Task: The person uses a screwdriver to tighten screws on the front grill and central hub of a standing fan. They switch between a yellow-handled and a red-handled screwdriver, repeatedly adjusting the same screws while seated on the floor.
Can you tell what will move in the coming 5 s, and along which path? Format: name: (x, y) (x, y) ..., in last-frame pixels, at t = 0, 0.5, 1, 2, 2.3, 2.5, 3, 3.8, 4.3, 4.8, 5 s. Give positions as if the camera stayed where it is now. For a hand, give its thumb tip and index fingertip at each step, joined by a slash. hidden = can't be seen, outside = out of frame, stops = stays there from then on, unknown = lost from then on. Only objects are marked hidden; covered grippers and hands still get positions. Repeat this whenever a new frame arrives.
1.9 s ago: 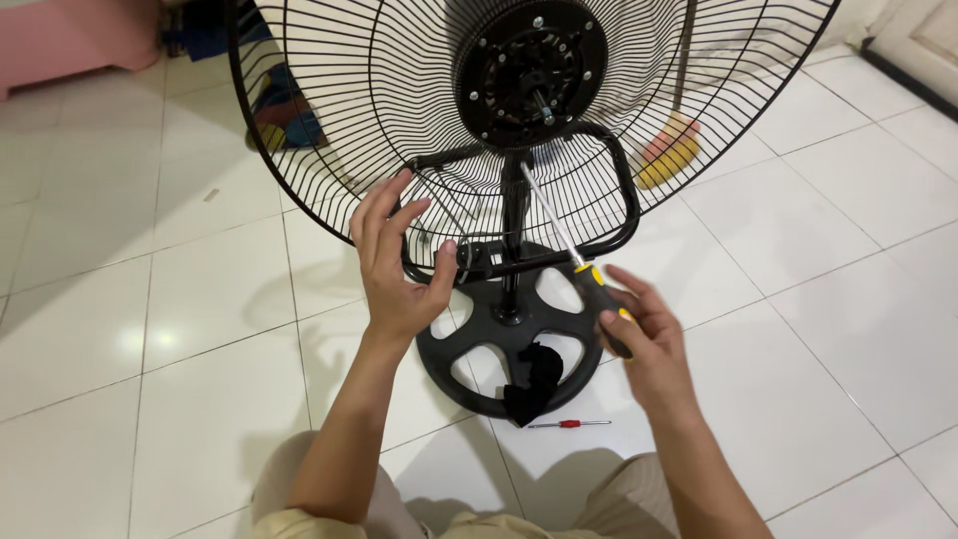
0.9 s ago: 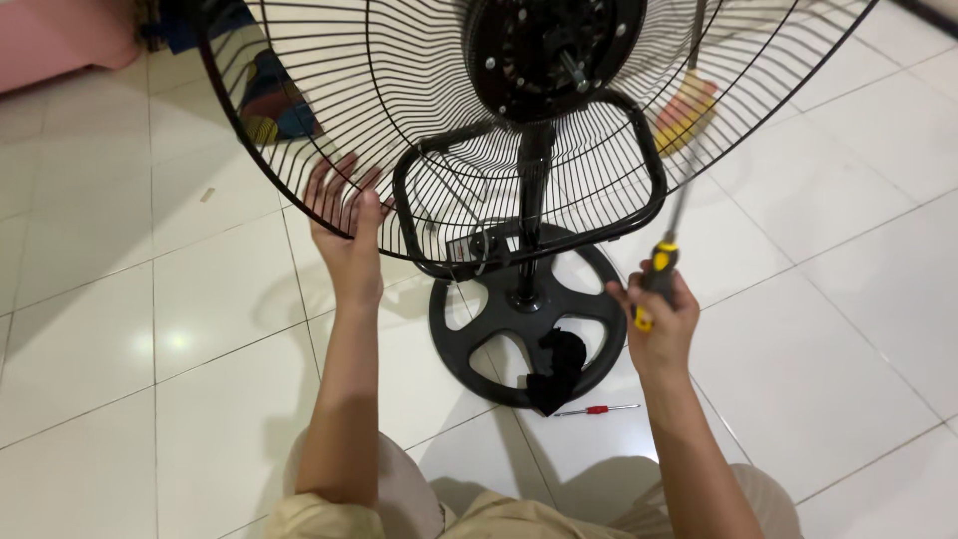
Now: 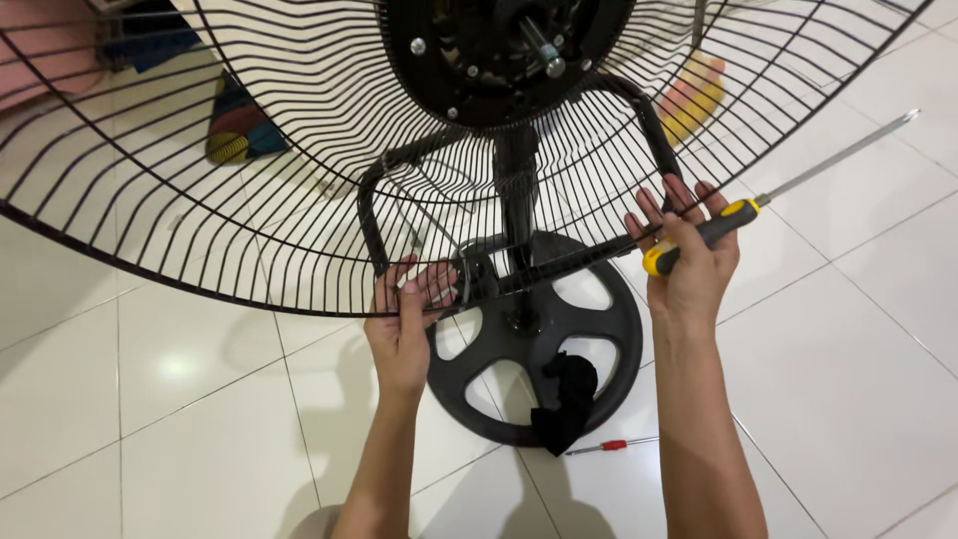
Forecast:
yellow and black screwdriver: (757, 204) (747, 202) (749, 197) (530, 301) (538, 307) (538, 301) (543, 295) (552, 293) (544, 290) (570, 281) (554, 291)
right hand: (669, 217)/(697, 185) (660, 218)/(691, 191) (659, 214)/(697, 180) (541, 366)/(554, 308) (552, 373)/(562, 314) (553, 367)/(561, 309) (565, 365)/(574, 303) (580, 360)/(582, 302) (580, 346)/(573, 296) (591, 323)/(592, 322) (569, 338)/(598, 313)

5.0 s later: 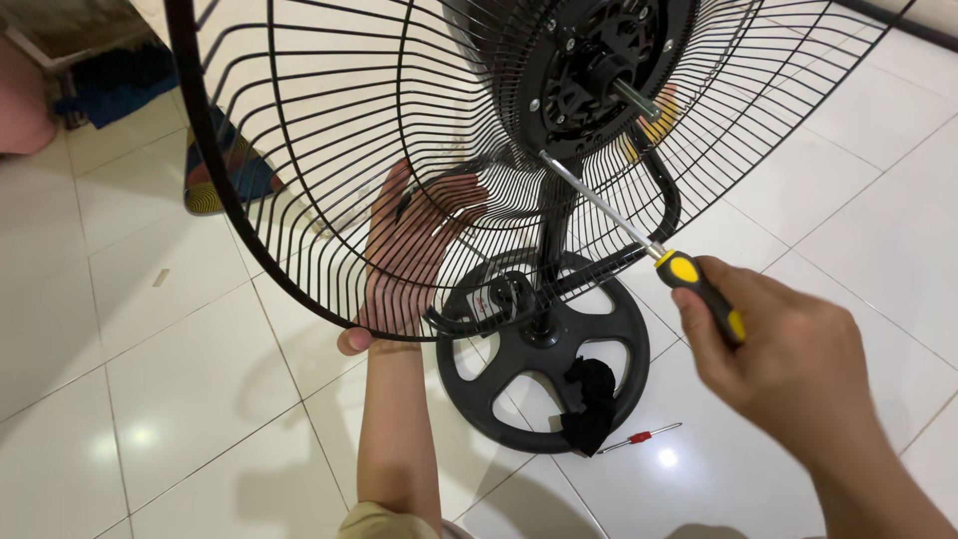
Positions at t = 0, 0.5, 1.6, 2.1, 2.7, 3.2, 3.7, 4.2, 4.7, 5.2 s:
yellow and black screwdriver: (662, 258) (653, 266) (664, 256) (650, 253) (682, 259) (665, 259) (676, 252) (642, 258) (626, 270) (613, 256)
right hand: (685, 292)/(702, 270) (691, 334)/(682, 258) (703, 309)/(724, 285) (681, 315)/(692, 261) (728, 296)/(695, 269) (692, 310)/(693, 250) (708, 313)/(692, 256) (685, 312)/(677, 259) (664, 333)/(680, 290) (677, 353)/(714, 287)

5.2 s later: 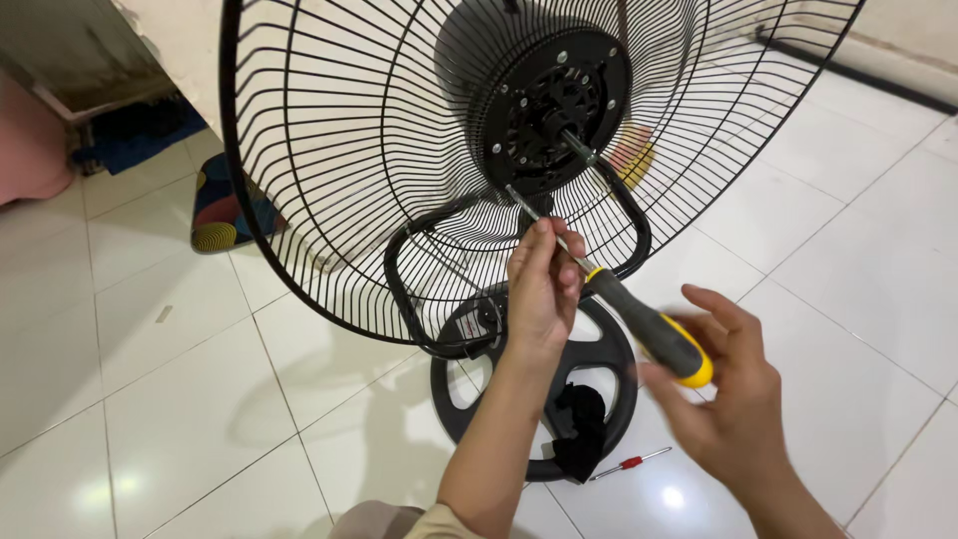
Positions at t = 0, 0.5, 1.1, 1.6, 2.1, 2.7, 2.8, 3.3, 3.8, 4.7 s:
yellow and black screwdriver: (593, 273) (583, 270) (592, 274) (596, 278) (593, 273) (585, 287) (586, 284) (590, 282) (582, 289) (591, 277)
left hand: (541, 222)/(561, 230) (536, 216)/(556, 228) (533, 215)/(553, 222) (530, 215)/(550, 221) (526, 213)/(546, 218) (519, 217)/(537, 221) (516, 216)/(537, 219) (521, 209)/(541, 212) (512, 204)/(530, 208) (514, 206)/(530, 206)
right hand: (651, 355)/(679, 296) (631, 369)/(632, 313) (661, 367)/(643, 336) (647, 376)/(664, 336) (647, 384)/(686, 320) (635, 377)/(670, 315) (635, 373)/(653, 321) (636, 381)/(675, 316) (650, 388)/(662, 309) (643, 342)/(633, 333)

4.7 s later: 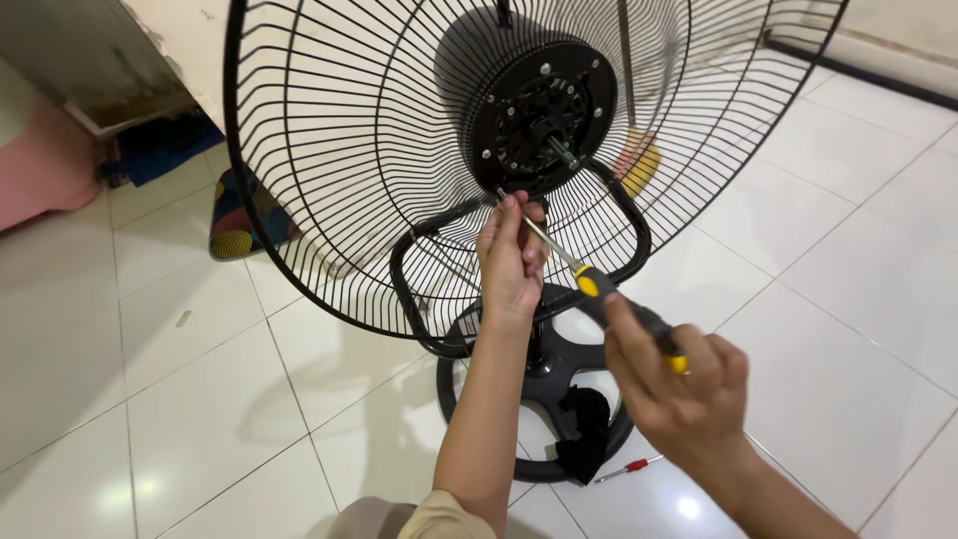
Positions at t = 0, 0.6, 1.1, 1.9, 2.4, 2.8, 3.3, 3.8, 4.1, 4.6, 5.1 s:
left hand: (507, 201)/(524, 201) (510, 205)/(529, 186) (377, 251)/(288, 241) outside outside outside outside outside outside (368, 269)/(335, 192) (392, 303)/(379, 234)
right hand: (629, 333)/(619, 324) (633, 333)/(616, 287) (624, 308)/(581, 274) (602, 286)/(571, 277) (576, 310)/(569, 263) (602, 293)/(586, 280) (602, 302)/(585, 268) (610, 291)/(613, 271) (613, 296)/(598, 269) (618, 307)/(603, 270) (607, 318)/(590, 271)

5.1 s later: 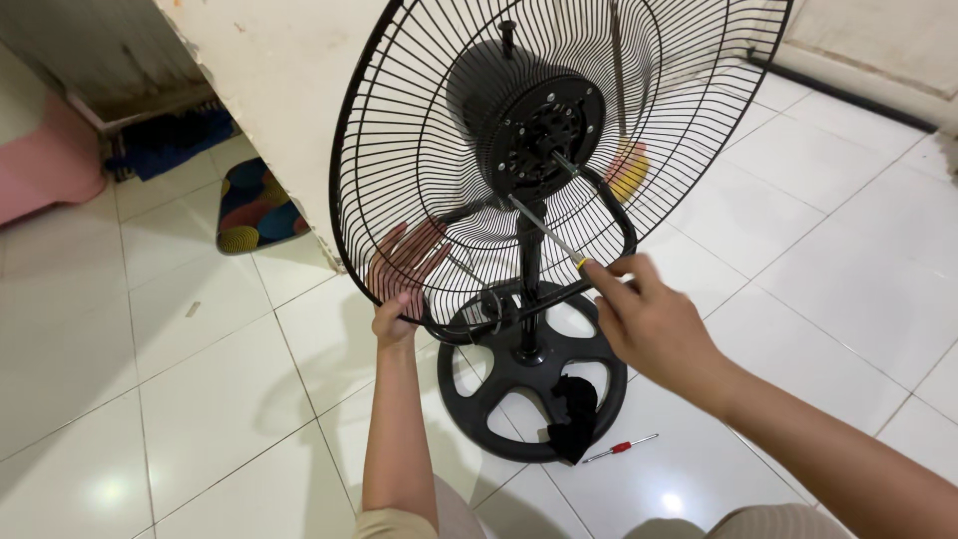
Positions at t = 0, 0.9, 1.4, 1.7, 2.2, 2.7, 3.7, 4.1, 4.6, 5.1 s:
left hand: (406, 294)/(392, 231) (422, 313)/(416, 250) (407, 315)/(418, 249) (372, 325)/(410, 223) (404, 314)/(409, 233) stops
right hand: (606, 304)/(590, 261) (604, 306)/(576, 257) (635, 316)/(632, 270) (646, 291)/(608, 256) (613, 298)/(615, 259) (622, 318)/(632, 279) (622, 320)/(630, 287) (642, 282)/(624, 261) (632, 282)/(608, 280) (611, 326)/(617, 274)

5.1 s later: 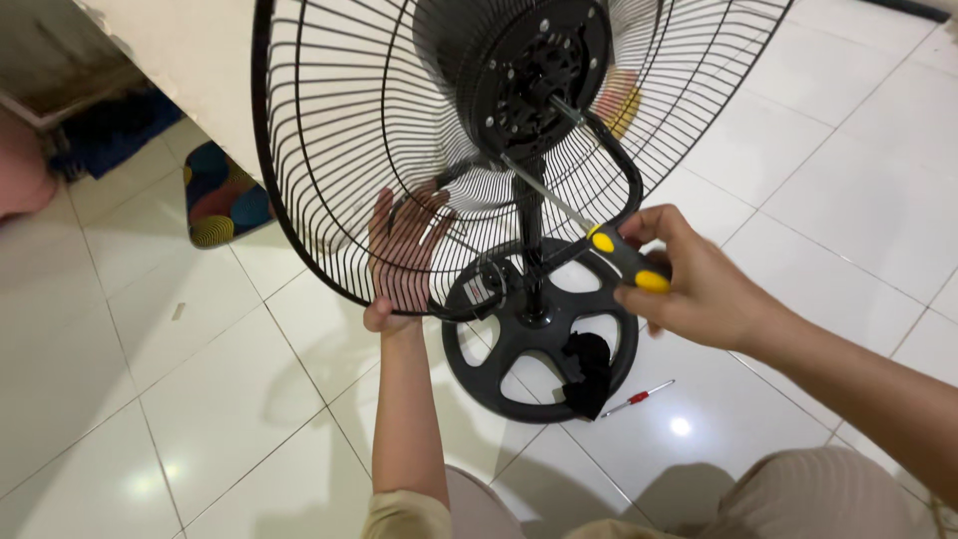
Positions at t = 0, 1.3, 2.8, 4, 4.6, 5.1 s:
yellow and black screwdriver: (591, 232) (645, 213) (690, 197) (725, 158) stops
black standing fan with wire grill: (537, 87) (555, 71) (555, 71) (559, 82) stops
left hand: (389, 303)/(385, 201) (537, 231)/(518, 190) (655, 190)/(649, 176) (579, 98)/(616, 111) (592, 99)/(614, 117) (595, 101)/(618, 120)
right hand: (624, 291)/(625, 230) (669, 266)/(672, 222) (716, 271)/(722, 224) (744, 220)/(763, 186) (748, 216)/(767, 183) (750, 218)/(773, 185)

